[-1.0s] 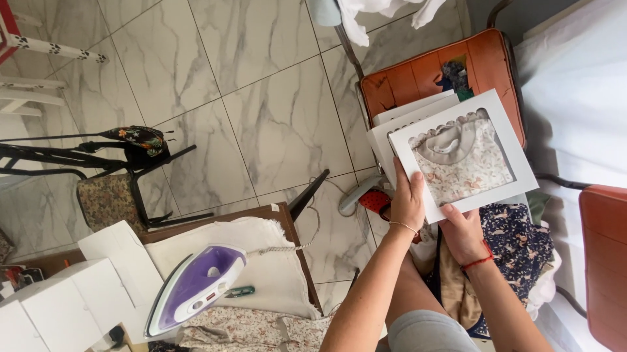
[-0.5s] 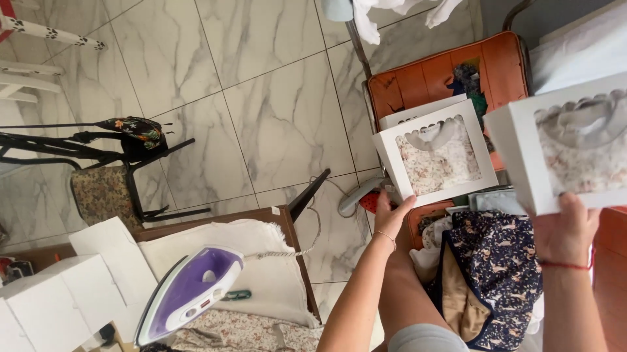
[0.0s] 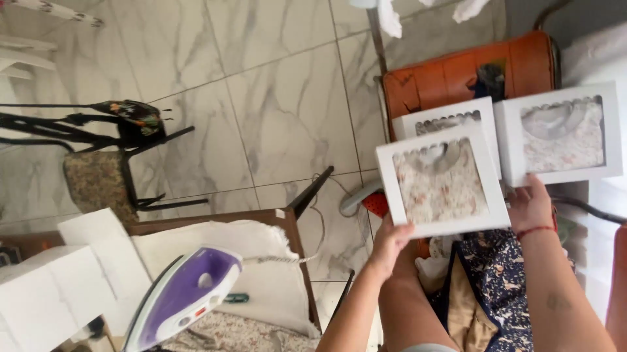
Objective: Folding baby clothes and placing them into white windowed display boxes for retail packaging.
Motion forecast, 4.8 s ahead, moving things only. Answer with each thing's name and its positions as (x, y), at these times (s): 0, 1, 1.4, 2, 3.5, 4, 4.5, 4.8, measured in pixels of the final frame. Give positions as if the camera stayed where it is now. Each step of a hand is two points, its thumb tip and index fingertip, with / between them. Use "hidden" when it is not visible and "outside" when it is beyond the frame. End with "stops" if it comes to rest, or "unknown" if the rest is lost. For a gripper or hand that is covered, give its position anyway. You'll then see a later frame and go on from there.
white windowed box with floral outfit: (559, 135) hidden hidden hidden (554, 171) stops
white windowed box with floral outfit: (441, 182) outside outside outside outside outside outside outside
cream floral baby top with beige collar: (439, 184) outside outside outside outside outside outside outside
left hand: (414, 229)/(413, 207) outside outside outside outside outside outside outside
right hand: (525, 176)/(516, 174) outside (280, 325)/(295, 326) outside outside outside outside outside

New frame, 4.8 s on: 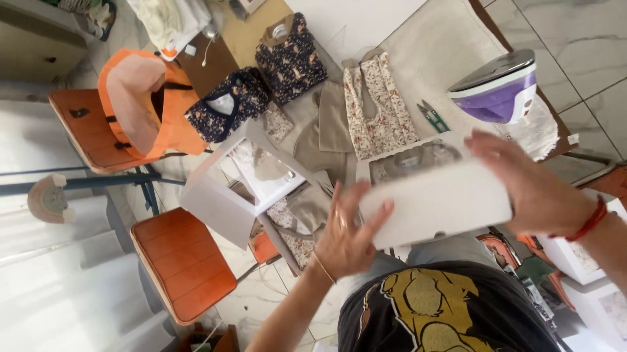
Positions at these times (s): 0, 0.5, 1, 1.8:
white windowed box with floral outfit: (429, 191) (431, 199) (444, 200) outside
cream floral baby top with beige collar: (416, 161) (416, 161) (439, 198) outside
left hand: (367, 226)/(389, 204) (406, 247)/(413, 250) (396, 262)/(412, 242) (523, 318)/(533, 278)
right hand: (478, 221)/(461, 153) (495, 226)/(486, 230) (445, 249)/(500, 220) (617, 325)/(602, 285)

